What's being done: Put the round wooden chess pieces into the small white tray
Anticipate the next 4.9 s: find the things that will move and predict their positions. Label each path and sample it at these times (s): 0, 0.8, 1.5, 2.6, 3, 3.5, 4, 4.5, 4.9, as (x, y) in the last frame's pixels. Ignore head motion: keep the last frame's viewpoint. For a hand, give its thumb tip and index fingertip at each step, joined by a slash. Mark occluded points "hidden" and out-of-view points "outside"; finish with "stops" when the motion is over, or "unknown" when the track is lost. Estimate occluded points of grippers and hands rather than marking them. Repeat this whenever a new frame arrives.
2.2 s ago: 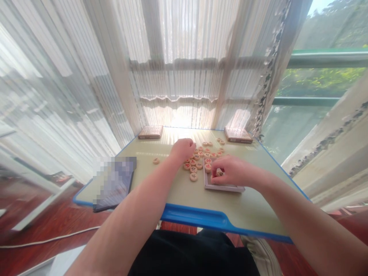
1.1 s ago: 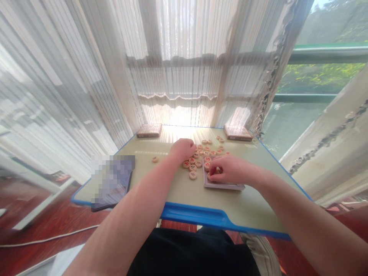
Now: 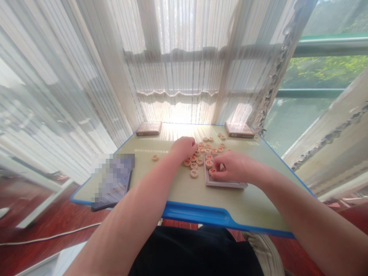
left hand: (195, 145)/(193, 149) (200, 148)/(196, 147) (204, 151)/(198, 148) stops

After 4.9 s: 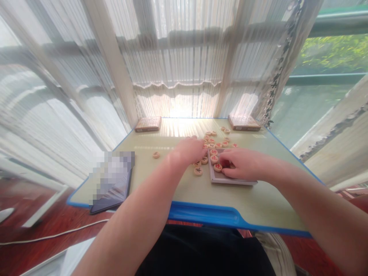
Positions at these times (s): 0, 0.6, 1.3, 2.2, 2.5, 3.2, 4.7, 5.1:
left hand: (208, 149)/(202, 147) (208, 154)/(204, 150) (208, 152)/(204, 148) (207, 147)/(202, 144) (208, 150)/(203, 147) (209, 153)/(204, 150) (209, 151)/(203, 148) (207, 157)/(204, 154)
right hand: (224, 169)/(227, 170) (222, 173)/(223, 170) (222, 170)/(226, 171) (226, 163)/(231, 165) (224, 165)/(229, 167) (222, 168)/(226, 169) (222, 168)/(224, 168) (223, 170)/(218, 167)

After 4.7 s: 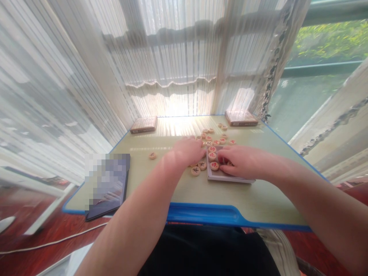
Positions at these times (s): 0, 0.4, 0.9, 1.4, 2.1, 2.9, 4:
right hand: (220, 165)/(222, 165) (221, 167)/(216, 164) (223, 168)/(222, 167) (229, 167)/(222, 166) (229, 166)/(225, 166) (227, 165)/(223, 165) (227, 162)/(223, 162)

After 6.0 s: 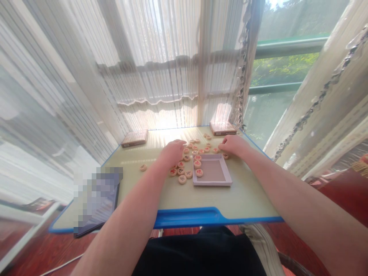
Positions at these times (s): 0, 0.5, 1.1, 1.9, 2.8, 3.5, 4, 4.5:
left hand: (181, 147)/(186, 144) (181, 150)/(188, 151) (187, 149)/(191, 143) (176, 153)/(185, 145) (187, 149)/(188, 149) (188, 150)/(190, 152) (190, 151)/(187, 152) (188, 149)/(188, 147)
right hand: (221, 146)/(223, 146) (214, 150)/(207, 152) (214, 148)/(208, 147) (217, 149)/(217, 150) (215, 149)/(219, 151) stops

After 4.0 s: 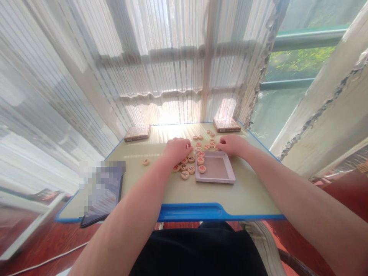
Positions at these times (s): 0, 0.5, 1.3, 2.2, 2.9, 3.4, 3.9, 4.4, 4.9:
left hand: (193, 148)/(190, 148) (191, 145)/(191, 143) (189, 147)/(189, 148) (191, 153)/(191, 153) (191, 149)/(190, 151) (194, 149)/(191, 151) (194, 148)/(191, 151) (191, 155)/(192, 155) (192, 154)/(191, 153)

